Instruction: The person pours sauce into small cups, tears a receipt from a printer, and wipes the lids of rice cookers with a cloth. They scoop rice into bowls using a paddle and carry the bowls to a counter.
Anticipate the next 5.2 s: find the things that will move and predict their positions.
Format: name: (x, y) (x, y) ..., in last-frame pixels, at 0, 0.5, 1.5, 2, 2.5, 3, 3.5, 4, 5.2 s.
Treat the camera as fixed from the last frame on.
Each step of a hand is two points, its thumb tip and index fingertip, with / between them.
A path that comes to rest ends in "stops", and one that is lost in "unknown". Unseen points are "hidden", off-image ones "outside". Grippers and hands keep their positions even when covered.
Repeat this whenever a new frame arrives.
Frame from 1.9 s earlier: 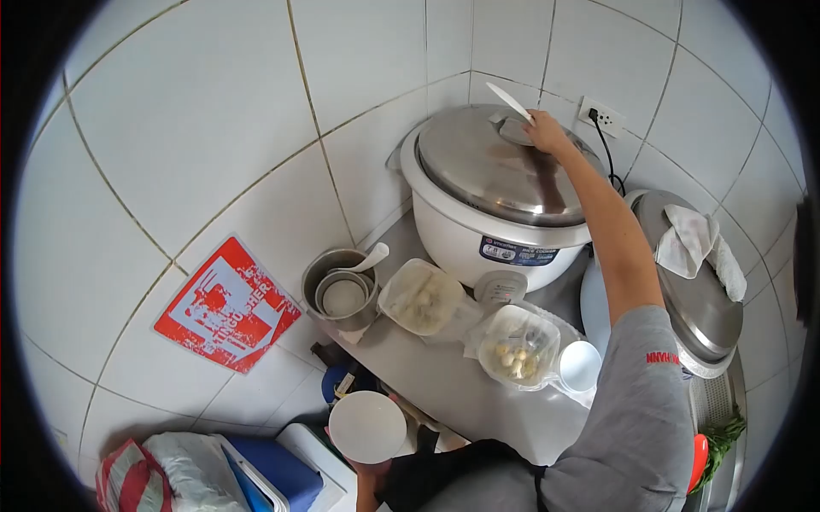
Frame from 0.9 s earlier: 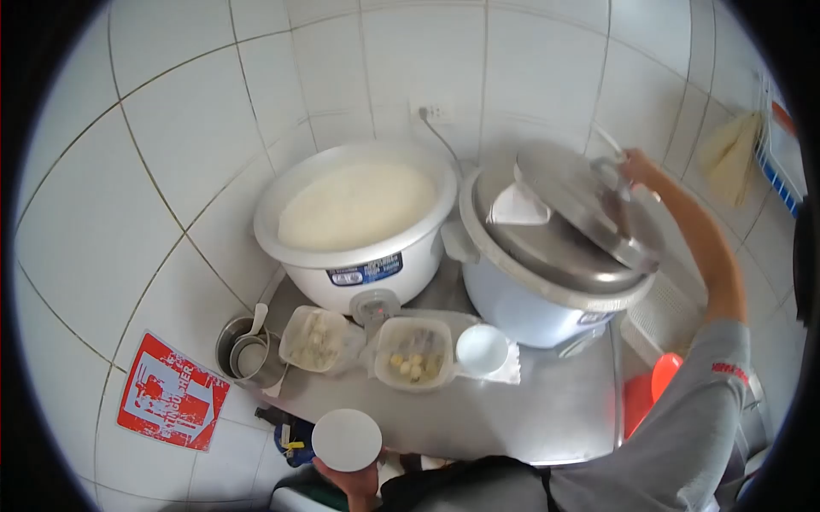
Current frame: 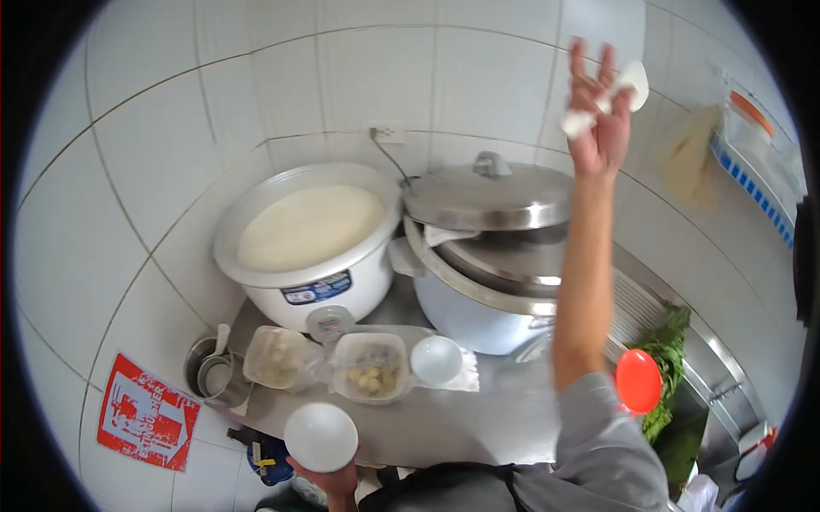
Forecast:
white rice paddle: (612, 95) (513, 223) (329, 186) (364, 204) (339, 173) (331, 211) (323, 227) (303, 197) (328, 176)
white bowl: (320, 436) (379, 380) (238, 439) (218, 410) (198, 356) (192, 280) (196, 243) (233, 221) (203, 217)
left hand: (281, 459)/(301, 424) (300, 420)/(357, 332) (215, 465)/(225, 432) (192, 438)/(205, 403) (169, 373)/(183, 347) (157, 288)/(183, 267) (170, 234)/(195, 228) (219, 201)/(231, 209) (178, 210)/(203, 204)
right hand: (610, 78)/(568, 57) (558, 222)/(544, 187) (332, 174)/(334, 173) (364, 202)/(363, 200) (341, 186)/(342, 183) (340, 209)/(340, 208) (334, 227)/(332, 230) (303, 195)/(306, 197) (335, 175)/(326, 176)

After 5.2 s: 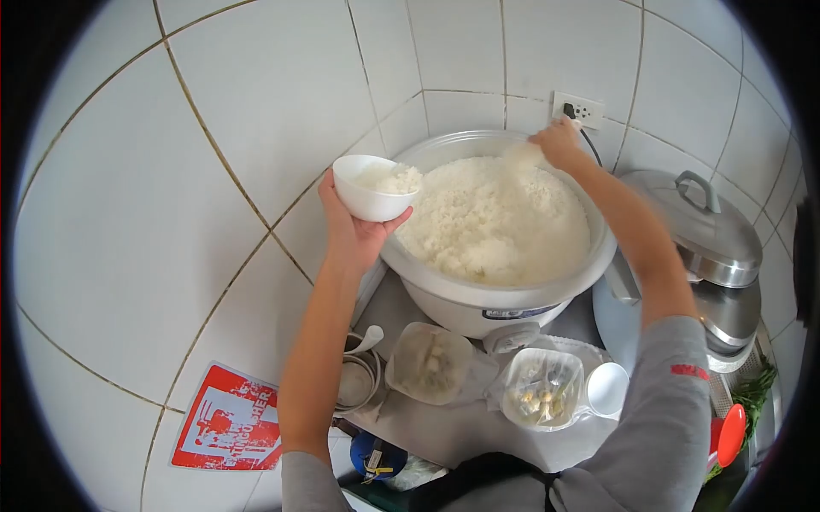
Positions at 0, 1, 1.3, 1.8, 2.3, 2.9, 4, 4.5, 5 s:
white rice paddle: (528, 154) (530, 139) (524, 118) (511, 132) (573, 215) (538, 175) (524, 151) (496, 158) (530, 113)
white bowl: (375, 188) (468, 196) (482, 177) (481, 172) (451, 170) (431, 189) (488, 175) (484, 176) (478, 173)
left hand: (332, 173)/(373, 167) (428, 164)/(463, 175) (440, 154)/(478, 159) (448, 142)/(472, 148) (400, 151)/(441, 150) (385, 167)/(426, 166) (445, 157)/(486, 154) (438, 162)/(480, 154) (434, 159)/(476, 155)
right hand: (539, 155)/(523, 152) (551, 144)/(542, 142) (571, 121)/(543, 112) (563, 124)/(537, 117) (583, 218)/(574, 217) (555, 191)/(547, 181) (569, 151)/(532, 133) (555, 170)/(517, 153) (572, 139)/(543, 118)

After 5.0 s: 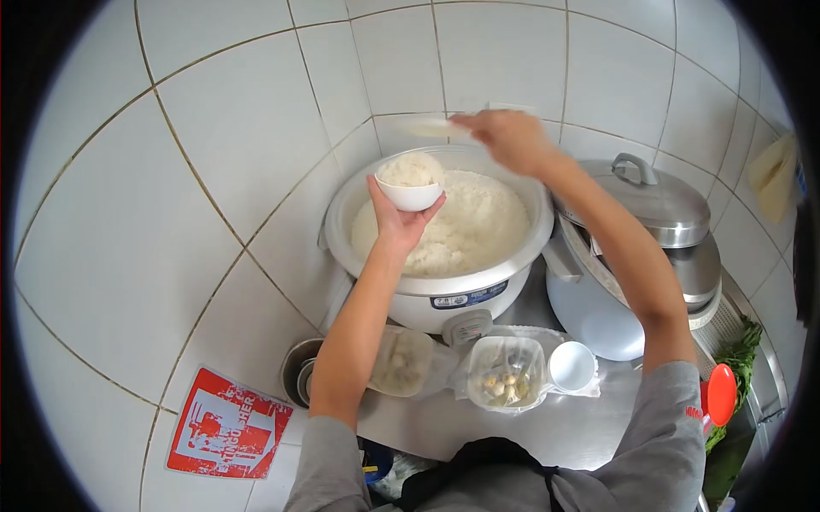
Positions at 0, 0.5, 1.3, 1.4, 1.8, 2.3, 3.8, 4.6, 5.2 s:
white rice paddle: (442, 127) (422, 142) (458, 97) (455, 122) (431, 144) (435, 120) (436, 137) (349, 172) (405, 185)
white bowl: (410, 183) (415, 185) (420, 180) (419, 174) (402, 175) (410, 174) (395, 176) (349, 238) (378, 252)
left hand: (371, 175)/(409, 168) (381, 173)/(422, 168) (389, 169)/(431, 167) (383, 166)/(422, 159) (366, 169)/(401, 157) (377, 167)/(409, 157) (361, 169)/(399, 161) (302, 221)/(345, 198) (316, 248)/(358, 215)
right hand: (480, 141)/(454, 129) (462, 147)/(441, 136) (495, 118)/(474, 102) (493, 132)/(475, 112) (476, 164)/(455, 140) (469, 129)/(449, 115) (463, 150)/(447, 137) (403, 162)/(372, 156) (470, 191)/(442, 170)

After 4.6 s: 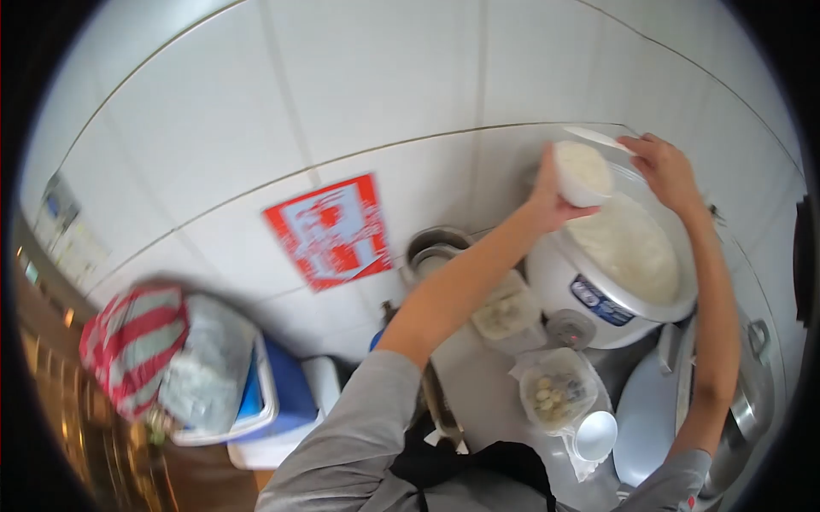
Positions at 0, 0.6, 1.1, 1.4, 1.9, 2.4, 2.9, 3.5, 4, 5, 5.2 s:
steel rice cooker lid: (750, 390) (750, 390) (750, 390) (750, 390) (750, 390) (750, 390) (750, 390) (750, 390) (750, 390) (750, 390) (736, 365)
white rice paddle: (605, 140) (642, 172) (717, 309) (574, 497) outside outside outside outside (661, 504) (772, 388) (768, 319)
white bowl: (580, 175) (591, 196) (629, 319) (566, 453) (562, 503) outside outside stops
white bowl: (594, 435) (594, 435) (594, 435) (594, 435) (594, 435) (594, 435) (594, 435) (596, 437) (606, 448) (593, 366) (673, 379)
left hand: (550, 142)/(585, 156) (550, 164)/(587, 173) (600, 273)/(635, 293) (566, 417)/(579, 443) (570, 469)/(575, 493) (565, 482)/(570, 500) (582, 491)/(570, 505) (603, 420)/(606, 411) (606, 421)/(605, 411) (567, 335)/(608, 349) (650, 336)/(676, 350)
right hand: (641, 165)/(626, 143) (674, 212)/(667, 185) (696, 369)/(706, 348) outside outside outside outside outside (646, 511)/outside (748, 406)/(742, 409) (758, 341)/(767, 342)

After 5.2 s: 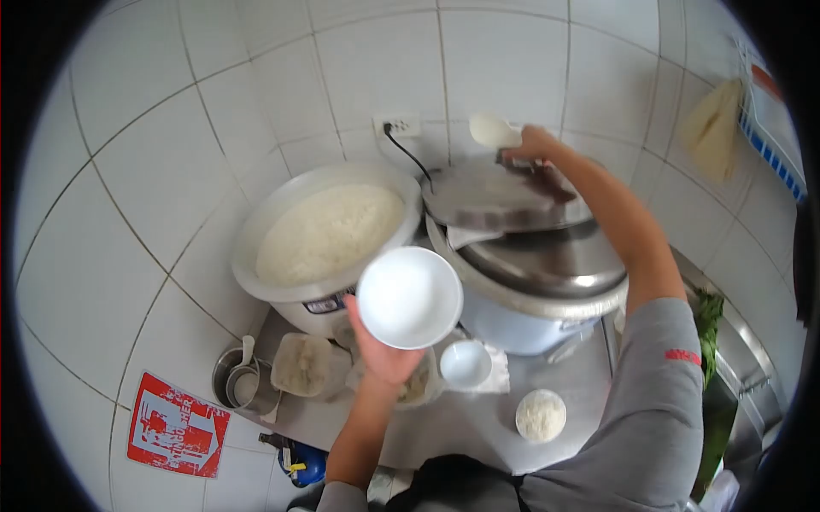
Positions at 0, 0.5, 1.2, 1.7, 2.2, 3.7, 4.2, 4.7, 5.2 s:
steel rice cooker lid: (512, 192) (563, 129) (586, 173) (527, 183) hidden hidden hidden hidden hidden
white rice paddle: (500, 133) (583, 68) (588, 97) (522, 120) outside hidden hidden hidden hidden
white bowl: (409, 297) (482, 191) (396, 204) (215, 444) outside hidden hidden hidden hidden
white cloth: (471, 237) (547, 177) (485, 213) (297, 406) outside hidden hidden hidden hidden
left hand: (342, 301)/(397, 271) (463, 150)/(481, 163) (321, 173)/(357, 163) (156, 479)/(167, 417) unknown
right hand: (507, 157)/(522, 146) (584, 101)/(595, 105) (602, 134)/(605, 133) (530, 138)/(535, 124) outside unknown

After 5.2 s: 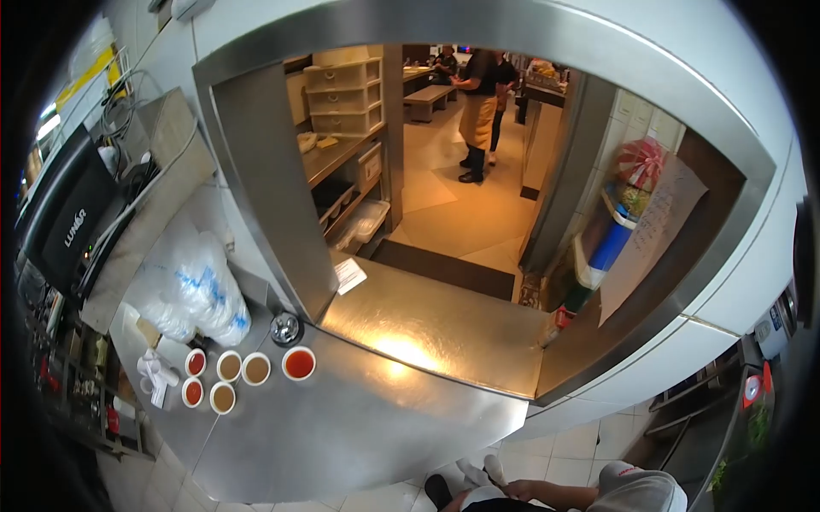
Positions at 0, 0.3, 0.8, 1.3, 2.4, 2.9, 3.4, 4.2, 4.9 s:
white rice paddle: (495, 472) (535, 466) (544, 474) (588, 471) (593, 475) (589, 474) (586, 477) (568, 485) (563, 494)
white bowl: hidden hidden hidden hidden (470, 307) (441, 293) stops
white cloth: (474, 475) (491, 477) (521, 479) (566, 499) (563, 493) (557, 491) (555, 492) (533, 496) (529, 507)
right hand: (497, 486)/(492, 495) (514, 482)/(506, 490) (536, 489)/(528, 495) (568, 491)/(561, 490) (580, 489)/(575, 496) (580, 487)/(575, 495) (574, 490)/(571, 496) (567, 497)/(571, 498) (562, 503)/(566, 502)

